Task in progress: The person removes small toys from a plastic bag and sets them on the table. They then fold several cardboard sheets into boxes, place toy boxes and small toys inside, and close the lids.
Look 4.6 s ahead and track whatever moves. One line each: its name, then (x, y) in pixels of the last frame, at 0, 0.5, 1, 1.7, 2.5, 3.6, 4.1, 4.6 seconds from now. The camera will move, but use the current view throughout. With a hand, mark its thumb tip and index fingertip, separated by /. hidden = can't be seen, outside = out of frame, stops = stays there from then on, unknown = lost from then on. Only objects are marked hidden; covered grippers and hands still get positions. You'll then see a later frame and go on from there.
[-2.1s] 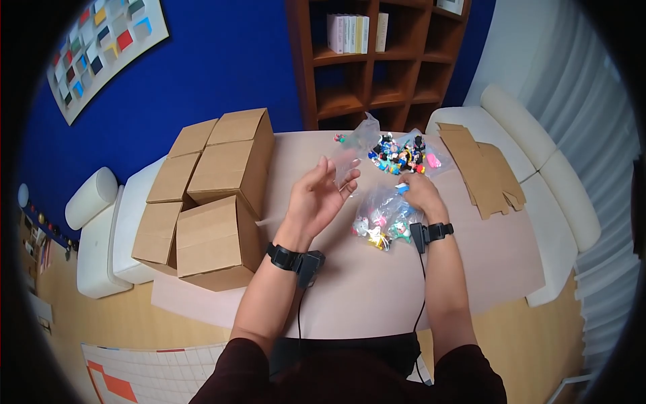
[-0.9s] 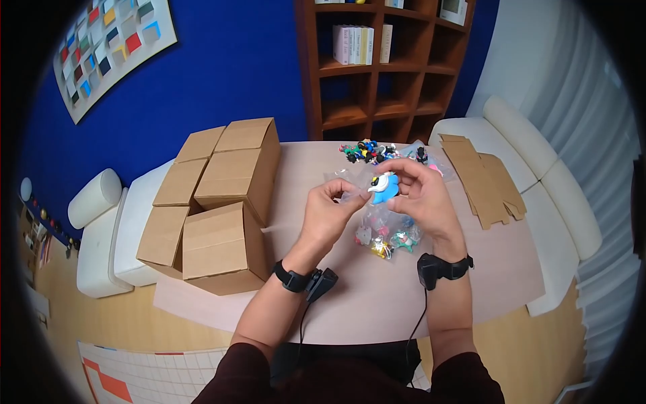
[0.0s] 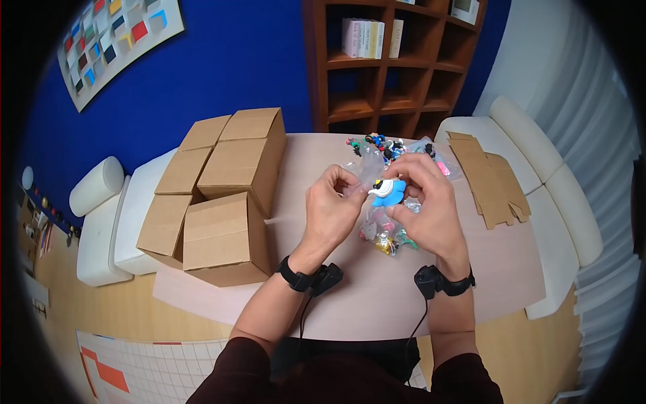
blue and white toy figure: (388, 192) (387, 191) (389, 186) (396, 190) (388, 186) (387, 227) (387, 226) (389, 234)
small clear plastic bag: (365, 172) (368, 184) (370, 197) (379, 190) (383, 204) (386, 211) (385, 214) (381, 218)
left hand: (365, 186)/(354, 187) (371, 197)/(369, 187) (379, 194)/(382, 192) (374, 188)/(370, 187) (376, 192)/(374, 189) (373, 187)/(372, 186) (375, 194)/(380, 173) (370, 194)/(371, 177)
right hand: (394, 207)/(388, 175) (388, 207)/(386, 179) (391, 198)/(388, 173) (400, 202)/(399, 175) (388, 198)/(399, 182) (399, 185)/(399, 172) (394, 193)/(393, 188) (392, 195)/(392, 196)

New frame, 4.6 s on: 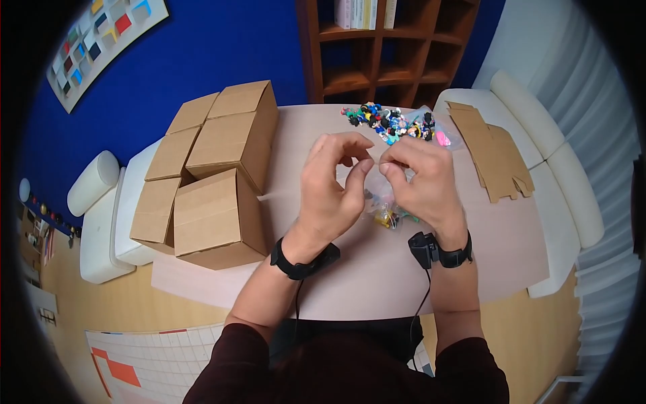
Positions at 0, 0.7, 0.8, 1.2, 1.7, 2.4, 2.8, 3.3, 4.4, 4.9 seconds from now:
small clear plastic bag: (378, 189) (396, 190) (396, 190) (396, 190) (396, 190) (396, 190) (396, 190) hidden hidden hidden
blue toy figure: hidden hidden hidden (422, 171) (424, 171) (395, 150) (386, 149) (378, 160) (376, 181) (366, 187)
small clear plastic bag: hidden (347, 152) (347, 151) (347, 151) (349, 130) (382, 171) (372, 168) (346, 149) (386, 179) (379, 184)
left hand: (365, 162)/(366, 143) (340, 156)/(331, 140) (342, 164)/(337, 147) (339, 171)/(340, 165) (343, 140)/(343, 143) (370, 157)/(368, 153) (364, 154)/(363, 152) (361, 152)/(359, 152) (365, 152)/(363, 141) (372, 154)/(372, 146)
right hand: (390, 163)/(390, 164) (421, 162)/(416, 159) (433, 155)/(427, 149) (423, 187)/(417, 172) (422, 183)/(426, 171) (402, 158)/(398, 137) (396, 159)/(389, 143) (386, 167)/(381, 150) (399, 153)/(403, 142) (391, 167)/(387, 152)

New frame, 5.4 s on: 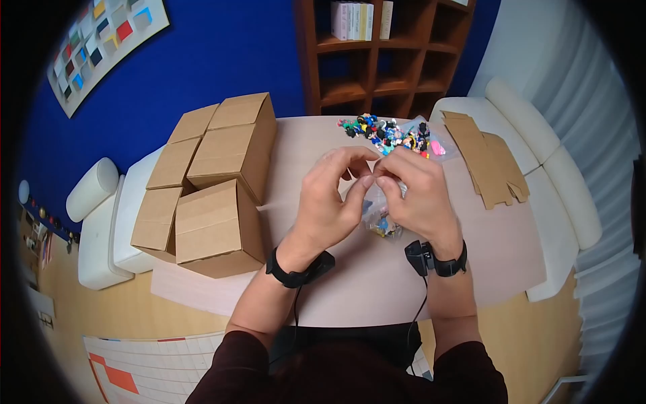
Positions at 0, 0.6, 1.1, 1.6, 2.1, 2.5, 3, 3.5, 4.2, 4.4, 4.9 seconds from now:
blue toy figure: (367, 206) (375, 202) (382, 205) (383, 173) (382, 179) stops
small clear plastic bag: (378, 202) (381, 192) (388, 191) (396, 167) (390, 169) stops
pile of bagged colorful toys: (385, 222) (385, 222) (395, 214) (399, 186) (399, 191) stops
brown cardboard box: (218, 228) (218, 228) (218, 228) (218, 228) (218, 228) (218, 228) (250, 228) (331, 201) (336, 201) stops
left hand: (367, 177)/(371, 156) (361, 165)/(353, 140) (395, 232)/(400, 195) (399, 198)/(400, 168) (367, 208)/(367, 162) (245, 232)/(211, 206) (247, 265)/(235, 242) (309, 180)/(300, 152) (307, 167)/(302, 156) (307, 169)/(302, 156) (279, 169)/(292, 153)
right hand: (385, 177)/(384, 175) (409, 174)/(407, 173) (403, 196)/(406, 179) (416, 164)/(422, 153) (428, 163)/(440, 155) (334, 182)/(330, 168) (274, 225)/(276, 207) (358, 198)/(362, 181) (356, 186)/(370, 171) (365, 186)/(376, 173) (356, 175)/(370, 175)

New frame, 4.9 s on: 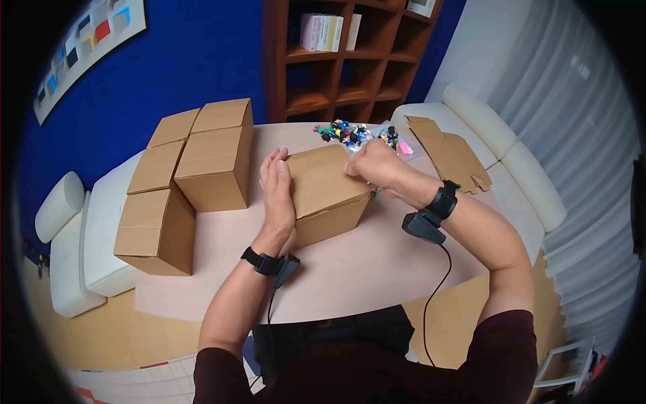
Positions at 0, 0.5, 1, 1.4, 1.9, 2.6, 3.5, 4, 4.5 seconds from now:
brown cardboard box: (327, 194) (326, 203) (325, 186) (346, 206) (347, 219) (301, 198) (305, 163) (350, 161) (367, 155)
orange and silver toy pack: hidden (329, 202) (324, 181) hidden hidden (388, 141) hidden hidden hidden
left hand: (279, 163)/(285, 151) (284, 166)/(285, 147) (281, 155)/(279, 152) (320, 200)/(325, 193) (319, 218)/(335, 198) (231, 174)/(232, 168) (206, 146)/(228, 148) (269, 139)/(291, 134) (275, 136)/(294, 136)
right hand: (346, 169)/(356, 169) (362, 133)/(354, 136) (345, 207)/(337, 196) (325, 208)/(319, 185) (320, 218)/(308, 203) (401, 149)/(403, 132) (355, 161)/(343, 158) (412, 149)/(394, 146) (437, 156)/(411, 144)

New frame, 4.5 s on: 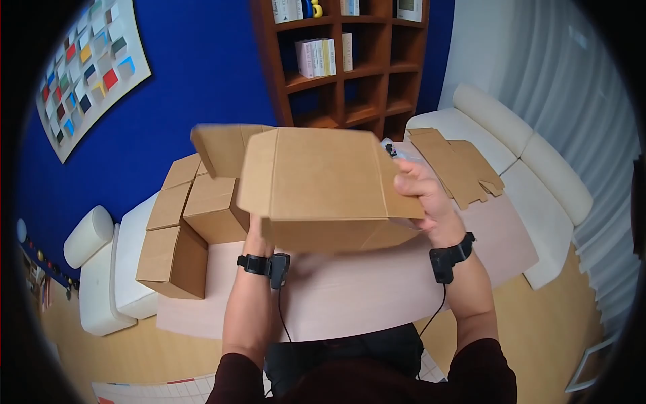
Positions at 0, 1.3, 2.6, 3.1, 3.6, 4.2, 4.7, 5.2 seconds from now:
brown cardboard box: (328, 188) (326, 176) (414, 136) (457, 169) stops
brown cardboard box: (215, 208) (215, 208) (215, 208) (215, 208) (218, 205) (232, 213) (274, 221) (288, 231)
left hand: (257, 177)/(278, 173) (272, 193)/(300, 183) (357, 180)/(343, 160) (303, 197)/(302, 186) (234, 195)/(215, 180) (234, 213)/(224, 206) (256, 222)/(240, 203) (255, 208)/(252, 192)
right hand: (397, 178)/(375, 169) (317, 236)/(308, 229) (466, 150)/(468, 142) (502, 180)/(505, 181) (369, 151)/(361, 148) (292, 191)/(290, 190) (284, 200)/(289, 191) (302, 204)/(312, 196)

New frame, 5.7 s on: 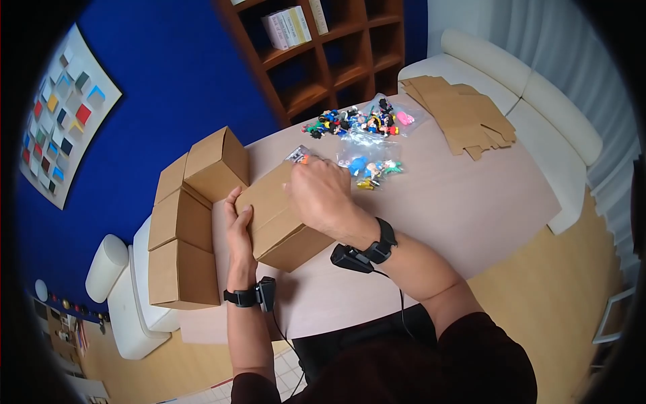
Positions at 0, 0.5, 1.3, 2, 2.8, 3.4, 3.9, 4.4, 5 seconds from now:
brown cardboard box: (284, 216) (289, 221) (247, 214) (267, 225) (241, 227) (260, 185) (265, 188) (312, 106) (284, 115)
white illustrated toy pack: hidden (296, 222) (238, 214) (273, 177) (297, 155) hidden hidden (276, 162) hidden
left hand: (247, 206)/(241, 188) (225, 219)/(236, 195) (200, 219)/(200, 211) (223, 232)/(222, 225) (167, 239)/(174, 225) (202, 192)/(220, 170) (208, 194)/(225, 175) (228, 157)/(258, 148) (238, 156)/(278, 135)
right hand: (289, 189)/(302, 184) (288, 142)/(282, 140) (275, 219)/(253, 195) (271, 229)/(252, 214) (303, 148)/(316, 143) (310, 133)/(289, 145) (328, 141)/(305, 160) (325, 151)/(326, 131) (273, 192)/(265, 170)

